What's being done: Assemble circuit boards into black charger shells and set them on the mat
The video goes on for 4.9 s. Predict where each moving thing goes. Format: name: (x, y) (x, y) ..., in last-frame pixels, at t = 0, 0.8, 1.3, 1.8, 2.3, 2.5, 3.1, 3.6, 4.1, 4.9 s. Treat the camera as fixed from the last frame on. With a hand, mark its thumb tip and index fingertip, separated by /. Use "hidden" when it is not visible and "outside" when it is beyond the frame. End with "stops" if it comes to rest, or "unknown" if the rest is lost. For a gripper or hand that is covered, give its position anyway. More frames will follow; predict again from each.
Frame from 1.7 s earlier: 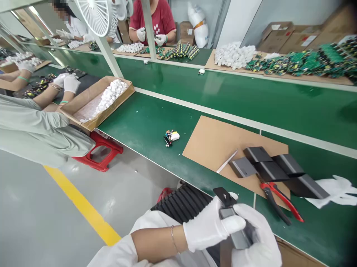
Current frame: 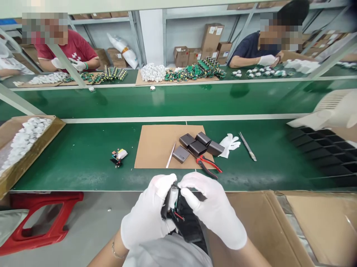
black charger with circuit board and plug cap: (172, 204) (177, 211) (177, 211) (176, 211) (178, 212) (181, 214) (180, 215) (158, 165) (161, 162) (149, 93)
left hand: (174, 213)/(176, 179) (169, 214)/(184, 185) (174, 215)/(187, 182) (180, 217)/(188, 185) (179, 219)/(194, 191) (175, 220)/(200, 195) (180, 226)/(200, 201) (145, 161)/(158, 156) (147, 158)/(164, 153) (155, 101)/(152, 101)
right hand: (186, 188)/(182, 193) (190, 191)/(190, 200) (192, 203)/(189, 200) (180, 202)/(173, 179) (181, 209)/(172, 177) (179, 216)/(171, 179) (178, 214)/(172, 181) (186, 178)/(184, 171) (184, 178)/(182, 172) (183, 171)/(182, 171)

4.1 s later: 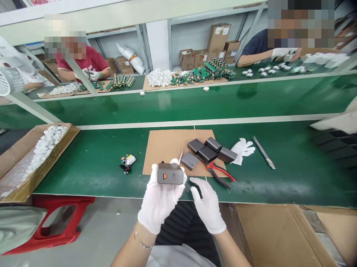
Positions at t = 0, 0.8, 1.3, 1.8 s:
black charger with circuit board and plug cap: (170, 174) (157, 101) (169, 106) (169, 106)
left hand: (155, 166)/(173, 161) (163, 107)/(159, 106) (146, 114)/(145, 115) (105, 144)/(105, 157)
right hand: (193, 187)/(191, 180) (193, 179)/(191, 178) stops

